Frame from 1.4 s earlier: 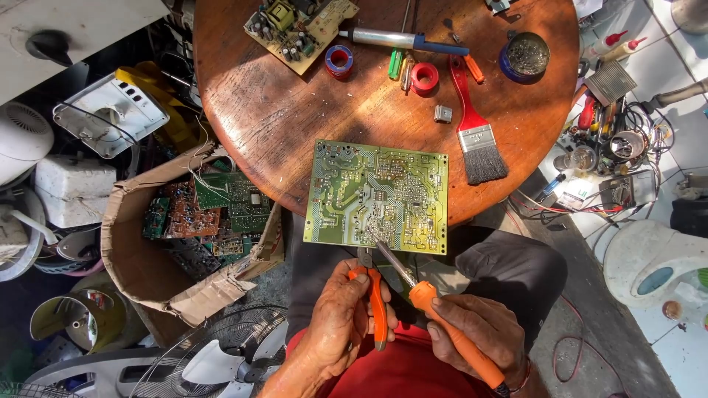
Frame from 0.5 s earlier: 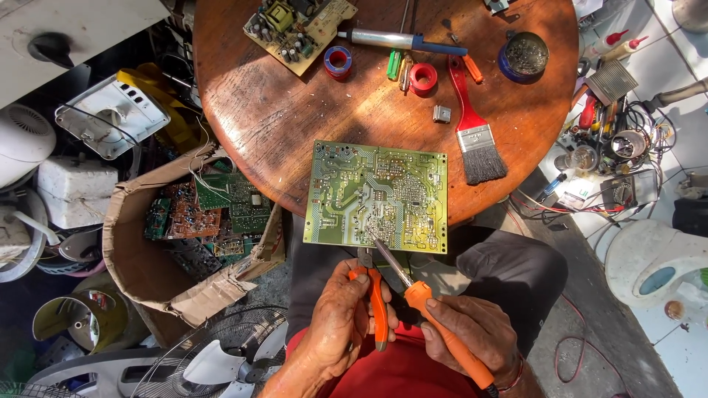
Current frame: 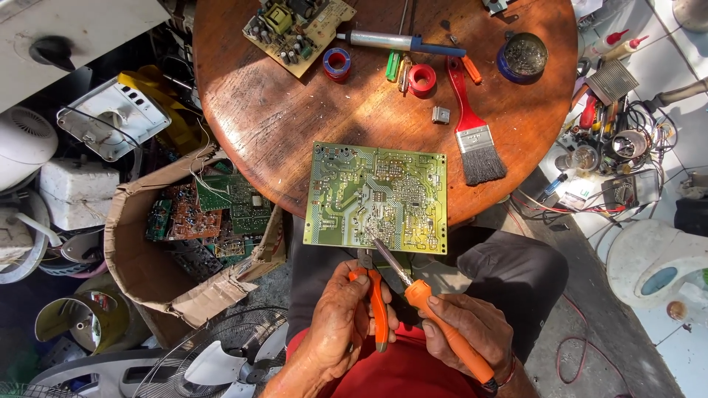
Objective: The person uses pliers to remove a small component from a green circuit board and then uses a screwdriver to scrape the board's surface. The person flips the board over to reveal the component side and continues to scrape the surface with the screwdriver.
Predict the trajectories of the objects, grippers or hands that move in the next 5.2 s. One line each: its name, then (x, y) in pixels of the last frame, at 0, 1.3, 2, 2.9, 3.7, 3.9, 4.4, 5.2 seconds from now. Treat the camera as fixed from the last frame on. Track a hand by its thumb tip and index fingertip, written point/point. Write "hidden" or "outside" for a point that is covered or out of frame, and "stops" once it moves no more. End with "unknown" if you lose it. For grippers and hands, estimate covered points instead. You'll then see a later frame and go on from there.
green circuit board: (376, 198) (388, 197) (391, 198) (391, 199) (394, 197) (392, 197) (391, 194) (395, 179)
orange-handled soldering iron: (431, 308) (441, 311) (443, 312) (444, 311) (441, 313) (438, 314) (438, 313) (460, 297)
orange-handled needle-nose pliers: (370, 286) (388, 284) (388, 285) (388, 284) (389, 283) (389, 284) (384, 282) (382, 285)
left hand: (364, 278)/(366, 273) (383, 274)/(387, 275) (386, 277)/(391, 279) (386, 278)/(385, 283) (388, 276)/(389, 282) (387, 276)/(390, 278) (380, 271)/(382, 271) (377, 274)/(381, 282)
right hand: (426, 325)/(435, 300) (435, 325)/(444, 301) (439, 324)/(444, 303) (440, 327)/(447, 305) (435, 327)/(444, 306) (432, 327)/(441, 307) (432, 330)/(444, 308) (444, 316)/(459, 294)

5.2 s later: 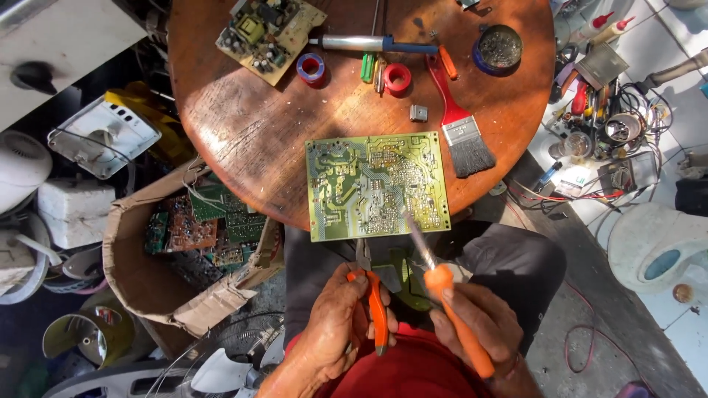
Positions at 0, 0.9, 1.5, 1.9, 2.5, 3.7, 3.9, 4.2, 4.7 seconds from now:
orange-handled soldering iron: (447, 295) (443, 263) (480, 264) (516, 211) (523, 130) (548, 68) (521, 45) (465, 16) (456, 23)
orange-handled needle-nose pliers: (368, 287) (363, 323) (301, 123) (293, 111) (276, 99) (255, 97) stops
small black electronic component: hidden (371, 251) (332, 87) (326, 87) hidden hidden hidden hidden hidden
left hand: (364, 276)/(369, 284) (373, 315)/(377, 299) (303, 130)/(300, 128) (284, 134)/(290, 125) (288, 122)/(284, 97) (318, 103)/(321, 109) (322, 115)/(315, 114) (295, 144)/(292, 150) (237, 210)/(222, 201)
right hand: (432, 314)/(445, 292) (405, 278)/(425, 273) (452, 282)/(460, 268) (486, 227)/(493, 216) (502, 161)/(509, 133) (520, 106)/(531, 72) (512, 83)/(507, 51) (485, 45)/(460, 21) (340, 122)/(330, 101)

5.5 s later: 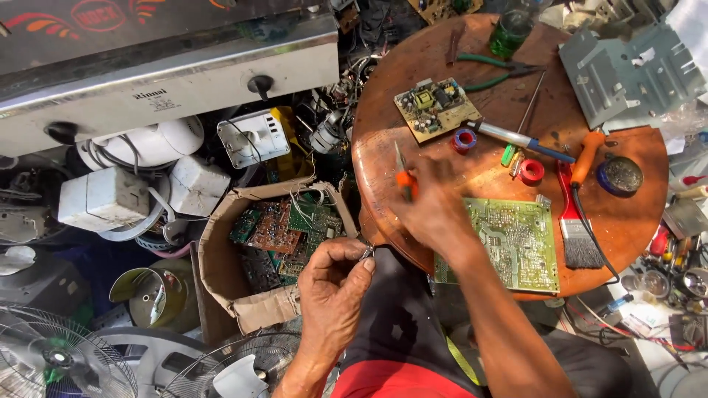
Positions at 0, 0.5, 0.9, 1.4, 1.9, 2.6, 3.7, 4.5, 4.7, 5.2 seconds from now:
orange-handled needle-nose pliers: (406, 180) (516, 393) (551, 373) (561, 372) (557, 376) (544, 389) (530, 362) (542, 366) (537, 369) (533, 372)
small black electronic component: (368, 252) (443, 283) (491, 325) (496, 326) (494, 325) (518, 339) (463, 293) (495, 319) stops
left hand: (368, 261)/(361, 254) (442, 291)/(433, 288) (490, 329)/(479, 332) (494, 336)/(485, 338) (492, 337)/(483, 336) (512, 352)/(507, 351) (461, 292)/(474, 286) (495, 325)/(487, 314) (495, 328)/(487, 318) (499, 330)/(482, 311)
right hand: (388, 205)/(406, 172) (476, 391)/(462, 343) (516, 371)/(536, 315) (527, 371)/(543, 311) (522, 366)/(541, 313) (496, 381)/(504, 324) (491, 353)/(499, 317) (502, 356)/(522, 320) (498, 364)/(517, 323) (491, 363)/(513, 323)

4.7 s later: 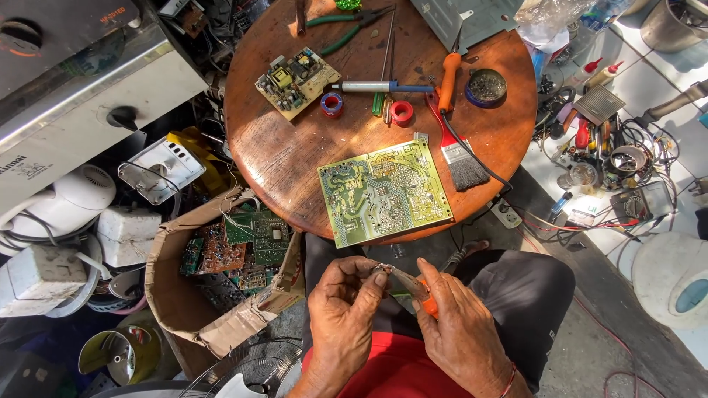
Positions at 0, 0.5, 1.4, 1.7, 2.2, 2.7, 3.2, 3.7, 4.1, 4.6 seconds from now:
orange-handled needle-nose pliers: (425, 298) (423, 302) (415, 358) (417, 359) (416, 361) (413, 354) (408, 350) (408, 351) (407, 354) (411, 361)
small black electronic component: (382, 269) (382, 268) (382, 293) (383, 296) (382, 294) (381, 281) (375, 281) (375, 283) (373, 286) (374, 291)
left hand: (382, 274)/(376, 268) (383, 275)/(369, 262) (377, 303)/(371, 298) (378, 305)/(373, 302) (377, 304)/(372, 300) (375, 292)/(373, 293) (376, 288)/(369, 284) (371, 295)/(355, 276) (372, 296)/(353, 283) (375, 300)/(355, 282)
right hand: (416, 304)/(422, 260) (409, 305)/(418, 262) (417, 381)/(377, 347) (421, 379)/(378, 349) (425, 375)/(374, 358) (414, 373)/(375, 343) (407, 364)/(370, 340) (412, 364)/(372, 340) (408, 368)/(373, 357) (416, 378)/(374, 366)

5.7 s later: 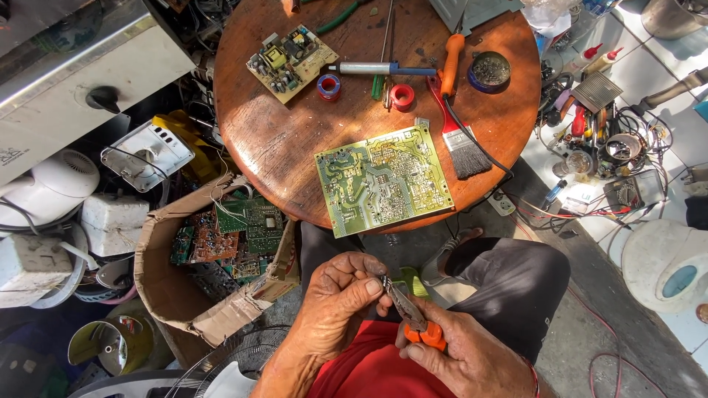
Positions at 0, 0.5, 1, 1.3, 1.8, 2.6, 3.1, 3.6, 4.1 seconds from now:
orange-handled needle-nose pliers: (420, 328) (419, 332) (417, 332) (419, 338) (421, 343) (419, 345) (417, 348) (424, 344) (430, 318)
right hand: (404, 343)/(386, 302) (400, 344)/(381, 303) (399, 345)/(381, 302) (402, 349)/(381, 317) (418, 359)/(380, 331) (419, 355)/(382, 318) (416, 358)/(375, 331) (423, 356)/(385, 325) (414, 330)/(415, 277)

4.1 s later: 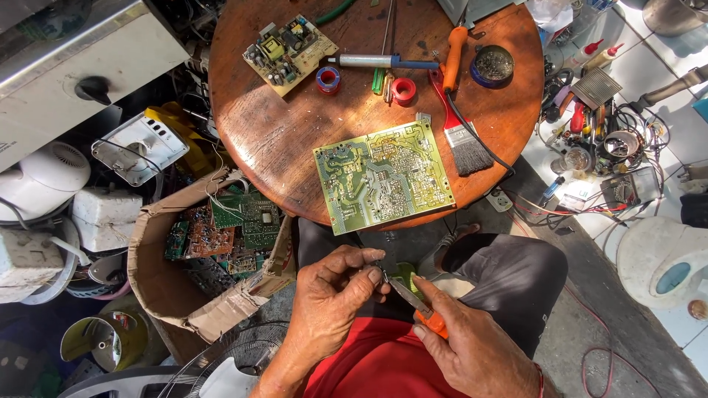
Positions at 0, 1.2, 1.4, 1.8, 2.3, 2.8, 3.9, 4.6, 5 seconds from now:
orange-handled needle-nose pliers: (429, 316) (429, 308) (432, 307) (436, 311) (445, 316) (428, 301) (441, 283) stops
small black electronic component: (383, 275) (379, 271) (383, 274) (382, 285) (386, 293) (382, 262) (398, 275) stops
left hand: (374, 271)/(375, 271) (375, 271)/(382, 261) (377, 271)/(381, 267) (379, 268)/(385, 278) (385, 276)/(372, 298) (378, 264)/(362, 267) (388, 273)/(384, 270) (391, 271)/(384, 269) (390, 270)/(379, 264)
right hand: (414, 328)/(414, 274) (427, 311)/(422, 269) (432, 310)/(426, 268) (438, 311)/(426, 273) (447, 315)/(431, 276) (414, 310)/(425, 265) (440, 281)/(444, 248) (445, 272)/(438, 250) (452, 285)/(432, 253)

